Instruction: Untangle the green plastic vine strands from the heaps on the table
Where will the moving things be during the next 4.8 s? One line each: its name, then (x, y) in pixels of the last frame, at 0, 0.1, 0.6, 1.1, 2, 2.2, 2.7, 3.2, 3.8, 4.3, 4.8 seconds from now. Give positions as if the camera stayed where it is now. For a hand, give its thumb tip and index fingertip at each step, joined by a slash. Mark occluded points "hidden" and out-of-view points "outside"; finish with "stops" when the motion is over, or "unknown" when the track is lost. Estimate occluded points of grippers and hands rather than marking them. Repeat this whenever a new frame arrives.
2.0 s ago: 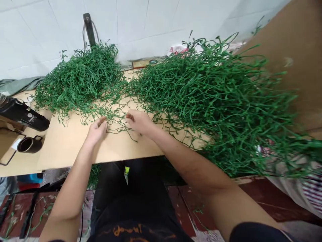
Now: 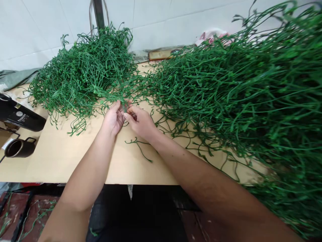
small tangle of green plastic vines: (121, 95) (120, 95) (122, 99) (110, 102) (123, 99) (123, 99) (127, 97) (125, 96) (117, 97) (124, 96) (123, 97)
left hand: (120, 100)/(125, 100) (119, 100)/(124, 100) (118, 103)/(119, 104) (106, 106)/(107, 101) (128, 108)/(130, 104) (126, 108)/(127, 106) (141, 115)/(140, 105) (128, 99)/(135, 104) (113, 97)/(118, 104) (130, 102)/(133, 107) unknown
right hand: (124, 114)/(127, 118) (128, 112)/(130, 118) (136, 106)/(137, 114) (127, 126)/(126, 135) (125, 115)/(128, 117) (127, 113)/(130, 118) (139, 104)/(142, 112) (132, 107)/(134, 117) (118, 132)/(131, 136) (134, 110)/(133, 104) (130, 114)/(131, 120)

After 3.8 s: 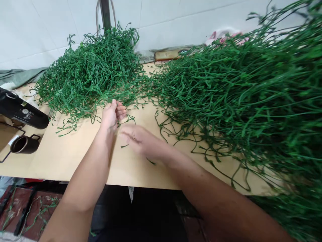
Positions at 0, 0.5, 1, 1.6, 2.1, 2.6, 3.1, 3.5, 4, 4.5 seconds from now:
small tangle of green plastic vines: (121, 97) (128, 96) (127, 97) (127, 98) (127, 100) (127, 97) (123, 97) (126, 97) stops
left hand: (117, 97)/(121, 104) (134, 103)/(136, 107) unknown
right hand: (120, 132)/(133, 137) (138, 111)/(137, 105) (133, 114)/(135, 121) (166, 95)/(171, 92) (139, 112)/(136, 109) (137, 111)/(142, 116) (131, 117)/(139, 125) (141, 110)/(141, 103) (132, 117)/(135, 124) (145, 104)/(147, 107)

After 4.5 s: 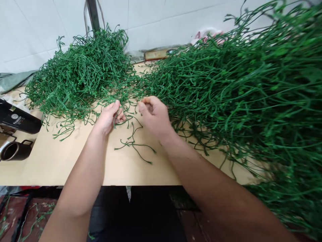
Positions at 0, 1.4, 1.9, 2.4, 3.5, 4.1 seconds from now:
small tangle of green plastic vines: (117, 97) (116, 103) (117, 102) (117, 111) (119, 99) (118, 99)
left hand: (121, 97)/(119, 111) (121, 106)/(123, 112) (120, 106)/(126, 110) unknown
right hand: (137, 104)/(138, 107) (125, 119)/(124, 123) unknown

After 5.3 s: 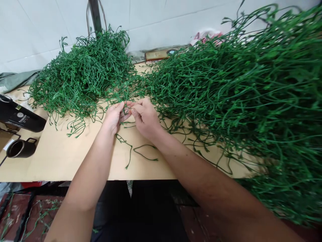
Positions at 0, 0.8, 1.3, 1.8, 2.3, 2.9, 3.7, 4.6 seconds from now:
small tangle of green plastic vines: (123, 95) (121, 98) (125, 99) (124, 97) (117, 98) (116, 94) (115, 93) (120, 96)
forked green plastic vine strand: (141, 149) (141, 149) (141, 149) (141, 149) (141, 149) (152, 144) (170, 150) hidden
thin green plastic vine strand: (129, 149) (129, 149) (129, 149) (129, 149) (129, 149) (132, 138) (149, 133) hidden
left hand: (125, 102)/(129, 104) (122, 103)/(125, 105) (132, 106)/(133, 110) (127, 103)/(127, 107) (111, 104)/(114, 106) (109, 91)/(113, 99) (112, 90)/(106, 107) (121, 101)/(122, 105)
right hand: (132, 110)/(129, 115) (141, 103)/(144, 112) (136, 106)/(135, 109) (133, 107)/(130, 112) (134, 107)/(135, 122) (148, 137)/(147, 137) (152, 134)/(151, 133) (124, 109)/(124, 113)

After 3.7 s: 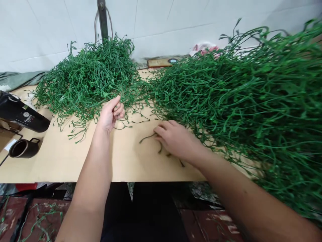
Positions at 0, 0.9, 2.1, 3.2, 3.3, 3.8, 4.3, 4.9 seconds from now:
small tangle of green plastic vines: (123, 96) (127, 99) (129, 105) (131, 103) (131, 103) (132, 104) (132, 105) (130, 102)
left hand: (120, 93)/(114, 109) (126, 104)/(128, 107) (128, 104)/(127, 108) (131, 103)/(126, 111) (131, 104)/(127, 111) (134, 103)/(131, 112) (135, 104)/(130, 113) (131, 101)/(129, 110)
right hand: (156, 136)/(155, 136) (130, 111)/(129, 116) (139, 111)/(136, 111) (137, 103)/(140, 114) (135, 106)/(139, 115) (132, 117)/(138, 122) (130, 113)/(137, 121) (134, 109)/(139, 119)

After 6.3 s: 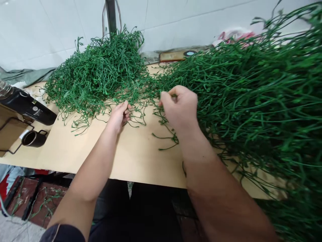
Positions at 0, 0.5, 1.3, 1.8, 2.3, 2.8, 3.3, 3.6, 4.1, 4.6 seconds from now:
left hand: (130, 98)/(130, 108) (132, 100)/(133, 107) (131, 100)/(130, 105) (135, 103)/(133, 106) (137, 106)/(134, 109) (136, 107)/(135, 109) (132, 107)/(132, 106) (131, 107)/(132, 107) (134, 106)/(132, 111) (146, 110)/(141, 114)
right hand: (158, 92)/(158, 100) (138, 110)/(138, 115) (163, 101)/(165, 107) (135, 99)/(138, 101) (132, 107)/(133, 103) (138, 98)/(137, 105) (138, 103)/(139, 101) (132, 114)/(137, 111) (132, 108)/(132, 108) (136, 101)/(139, 106)

